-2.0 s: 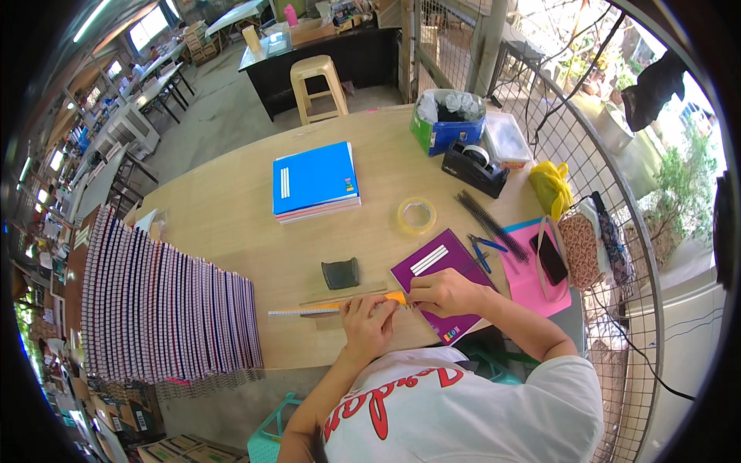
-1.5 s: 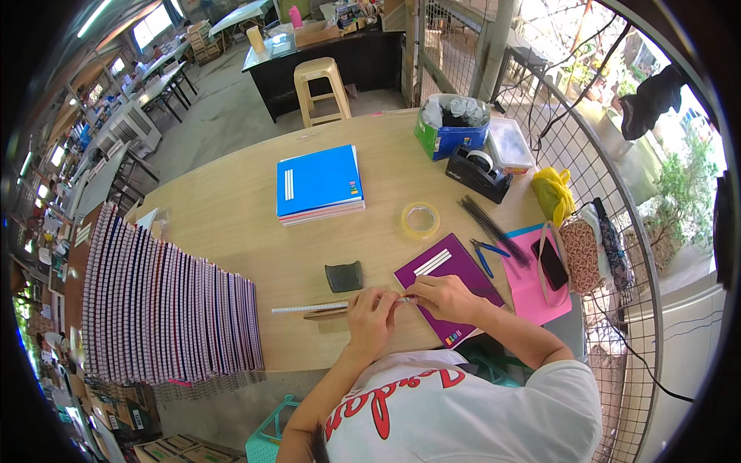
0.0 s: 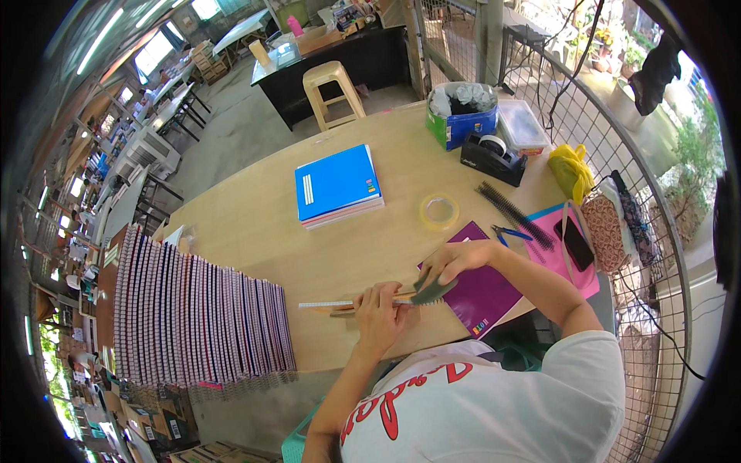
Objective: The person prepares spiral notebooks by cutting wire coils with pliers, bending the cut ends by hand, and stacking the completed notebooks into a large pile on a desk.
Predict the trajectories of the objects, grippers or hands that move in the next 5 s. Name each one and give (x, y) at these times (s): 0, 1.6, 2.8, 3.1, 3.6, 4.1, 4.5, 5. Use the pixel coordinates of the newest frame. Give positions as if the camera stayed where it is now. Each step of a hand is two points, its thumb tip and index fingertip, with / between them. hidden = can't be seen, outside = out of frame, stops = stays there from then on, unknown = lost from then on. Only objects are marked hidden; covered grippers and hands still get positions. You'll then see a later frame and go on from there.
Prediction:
orange notebook: (365, 306) (375, 303) (385, 301) (384, 303) (375, 300) (372, 299) (384, 296) (388, 293)
blue-handled pliers: (506, 235) (506, 235) (506, 235) (506, 235) (506, 235) (500, 238) (442, 205) (260, 274)
dark green rubber pad: (432, 289) (385, 273) (344, 286) (332, 300) (371, 276) stops
black wire coil: (426, 302) (378, 296) (373, 299) (375, 301) (368, 295) (369, 295) (373, 291) (375, 290)
left hand: (411, 302)/(400, 289) (361, 300)/(324, 292) (354, 307)/(312, 297) (335, 311)/(302, 298) (317, 305)/(312, 302) (315, 305)/(310, 301) (321, 302)/(313, 297) (325, 300)/(310, 287)
right hand: (442, 282)/(427, 285) (391, 284)/(381, 279) (346, 284)/(343, 287) (336, 290)/(333, 291) (482, 248)/(493, 234) (510, 250)/(510, 227) (459, 220)/(453, 195) (310, 289)/(300, 284)

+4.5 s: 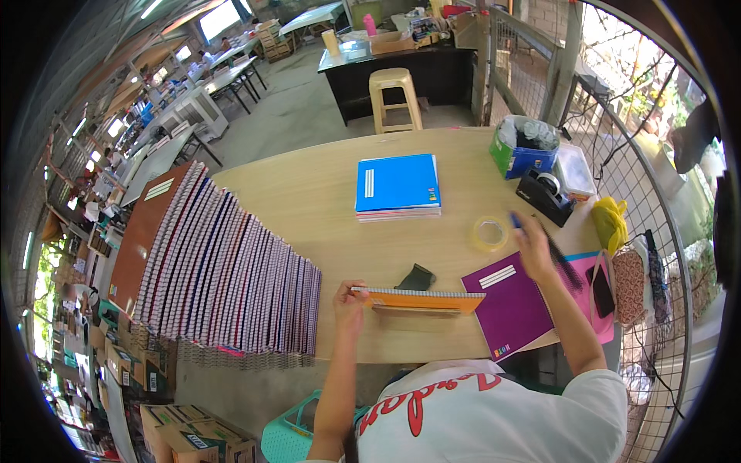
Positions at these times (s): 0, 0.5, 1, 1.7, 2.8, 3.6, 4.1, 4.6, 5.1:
orange notebook: (421, 301) (427, 299) (427, 297) (425, 274) (103, 319) (103, 319) hidden hidden hidden
purple notebook: (512, 306) (512, 306) (512, 306) (511, 306) (118, 235) (143, 224) stops
light blue notebook: (397, 183) (397, 183) (397, 183) (397, 183) (397, 183) (397, 183) (397, 183) (394, 167) (353, 247)
blue-handled pliers: (516, 222) (346, 243) (360, 282) hidden hidden (457, 246) (457, 246) (466, 242) (466, 251)
black wire coil: (420, 292) (423, 292) (428, 285) (419, 251) hidden hidden hidden hidden hidden
left hand: (367, 292)/(360, 285) (373, 290)/(360, 275) (377, 289)/(355, 271) (381, 267)/(393, 250) (80, 273)/(108, 246) (114, 383)/(96, 366) (361, 198)/(346, 194) (357, 184)/(350, 177) (329, 277)/(317, 263)
right hand: (513, 243)/(513, 219) (369, 275)/(361, 267) (384, 282)/(389, 276) (516, 280)/(530, 264) (187, 130)/(203, 101) (244, 170)/(254, 142) (434, 303)/(424, 286) (443, 265)/(452, 229) (398, 253)/(403, 245)

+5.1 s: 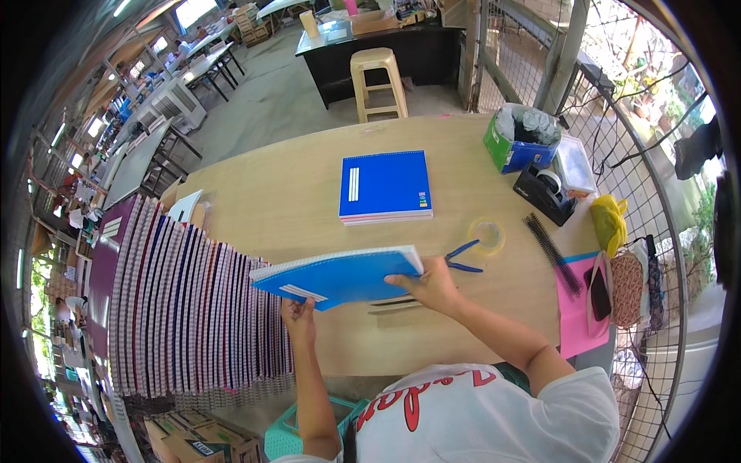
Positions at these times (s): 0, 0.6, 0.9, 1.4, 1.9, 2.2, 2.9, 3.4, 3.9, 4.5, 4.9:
light blue notebook: (338, 278) (335, 301) (376, 297) (409, 301) (411, 305) (410, 303) (408, 312) (406, 312) (405, 309) (405, 315) (404, 315)
dark green rubber pad: (406, 274) (406, 274) (406, 274) (406, 274) (406, 274) (406, 274) (406, 274) (406, 274) (406, 274) (406, 274) (425, 272)
black wire coil: hidden hidden hidden hidden hidden (552, 252) (522, 275) (512, 286) (528, 309) (499, 325) (497, 324)
left hand: (314, 297)/(300, 282) (318, 305)/(304, 289) (351, 313)/(339, 298) (374, 319)/(359, 283) (451, 303)/(452, 285) (457, 301)/(461, 292) (453, 316)/(459, 312) (454, 317)/(459, 313) (460, 309)/(460, 305) (472, 330)/(470, 324) (472, 331)/(470, 320)
right hand: (389, 278)/(394, 266) (380, 296)/(384, 283) (418, 294)/(423, 280) (437, 314)/(436, 291) (537, 247)/(541, 241) (539, 246)/(540, 237) (483, 310)/(476, 305) (481, 318)/(478, 318) (475, 316)/(474, 301) (416, 277)/(424, 254) (429, 282)/(424, 270)

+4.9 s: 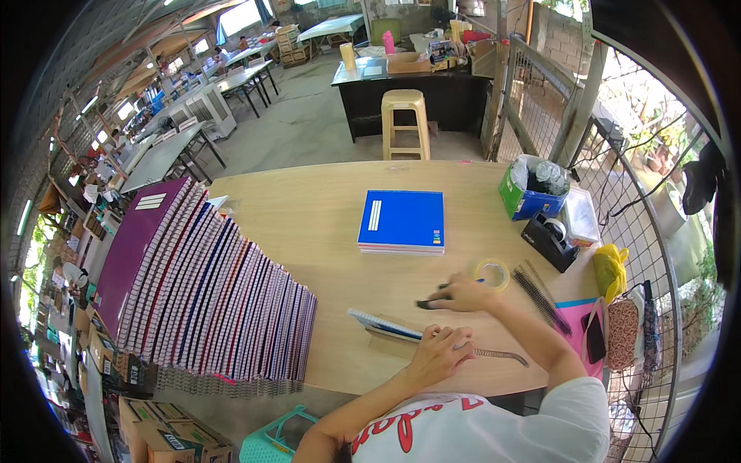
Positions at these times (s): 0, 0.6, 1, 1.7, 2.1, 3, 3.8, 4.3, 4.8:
blue-handled pliers: (473, 292) (473, 292) (473, 292) (473, 292) (473, 292) (473, 292) (473, 292) (466, 300) (397, 295)
dark green rubber pad: (433, 302) (484, 333) (482, 322) (460, 316) (441, 309) (412, 306) (385, 305) (407, 313) (407, 313)
black wire coil: (496, 353) (493, 352) (485, 342) (474, 343) (473, 344) (444, 344) (425, 338) (425, 330) (426, 327)
left hand: (471, 358)/(471, 347) (454, 345)/(450, 337) (454, 348)/(450, 317) (431, 341)/(415, 314) (410, 333)/(379, 314) (410, 333)/(374, 309) (365, 316)/(349, 298) (371, 317)/(366, 305) (373, 313)/(364, 297)
right hand: (436, 311)/(432, 300) (486, 335)/(476, 330) (473, 333)/(461, 323) (457, 330)/(443, 320) (445, 324)/(437, 312) (414, 317)/(402, 311) (392, 318)/(383, 304) (468, 308)/(465, 287) (403, 293)/(398, 277)

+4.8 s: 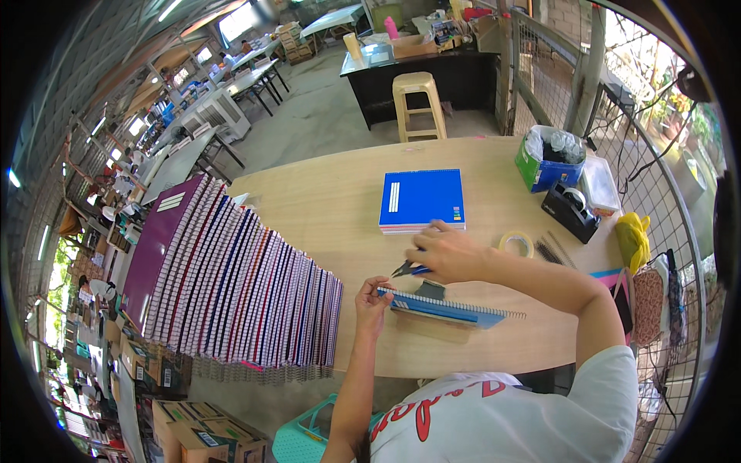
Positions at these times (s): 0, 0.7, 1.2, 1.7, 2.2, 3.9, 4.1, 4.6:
light blue notebook: (442, 309) (443, 309) (422, 229) (152, 250) stops
dark blue notebook: (423, 198) (423, 198) (423, 198) (423, 198) (423, 198) (388, 251) (357, 283) (367, 277)
blue-handled pliers: (411, 269) (401, 276) (481, 283) (481, 283) (477, 282) (490, 279) stops
black wire coil: (449, 304) (450, 297) (417, 148) (175, 243) (174, 255) hidden hidden hidden
left hand: (394, 293)/(384, 278) (395, 294)/(374, 274) (328, 201)/(339, 162) (114, 246)/(116, 251) (117, 248)/(116, 242) (351, 276)/(341, 259) (343, 300)/(333, 282) (350, 291)/(339, 274)
right hand: (421, 270)/(415, 254) (415, 284)/(408, 263) (473, 297)/(470, 273) (482, 295)/(481, 279) (482, 292)/(481, 275) (431, 256)/(434, 246) (401, 289)/(403, 272) (407, 287)/(408, 270)

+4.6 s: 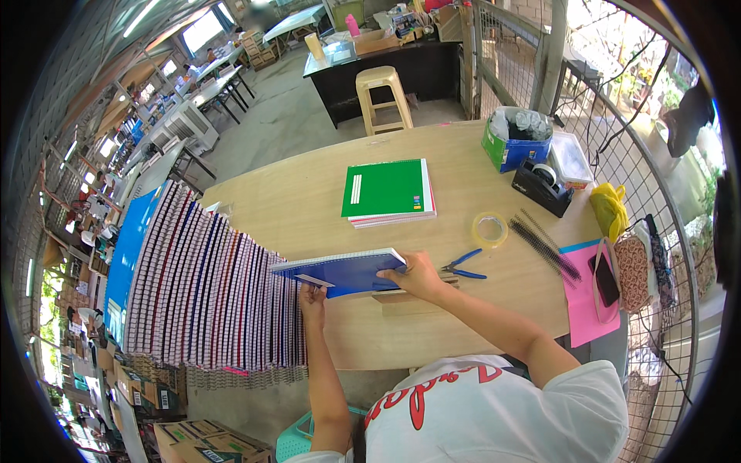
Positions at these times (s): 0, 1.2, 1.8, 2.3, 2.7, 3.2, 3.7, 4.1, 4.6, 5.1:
dark blue notebook: (342, 272) (404, 285) (407, 289) (406, 289) (407, 287) (405, 291) stops
dark green rubber pad: (406, 278) (406, 278) (406, 278) (406, 278) (406, 278) (406, 278) (409, 277) (482, 271) (465, 275) (454, 279)
black wire coil: hidden (540, 232) (515, 264) (517, 263) (514, 272) (487, 291) (500, 301) (504, 285) (497, 292) (492, 289)
left hand: (327, 289)/(315, 272) (471, 273)/(461, 261) (455, 294)/(461, 291) (456, 295)/(461, 290) (459, 287)/(461, 283) (459, 297)/(460, 293) (475, 306)/(472, 297) (450, 296)/(444, 290) (449, 299)/(438, 275) (440, 297)/(420, 269)
right hand: (381, 276)/(380, 259) (536, 236)/(538, 228) (486, 287)/(478, 279) (480, 297)/(478, 291) (475, 292)/(473, 281) (475, 268)/(470, 251) (417, 289)/(404, 278) (494, 281)/(475, 276) (478, 281)/(467, 272) (473, 273)/(453, 275)

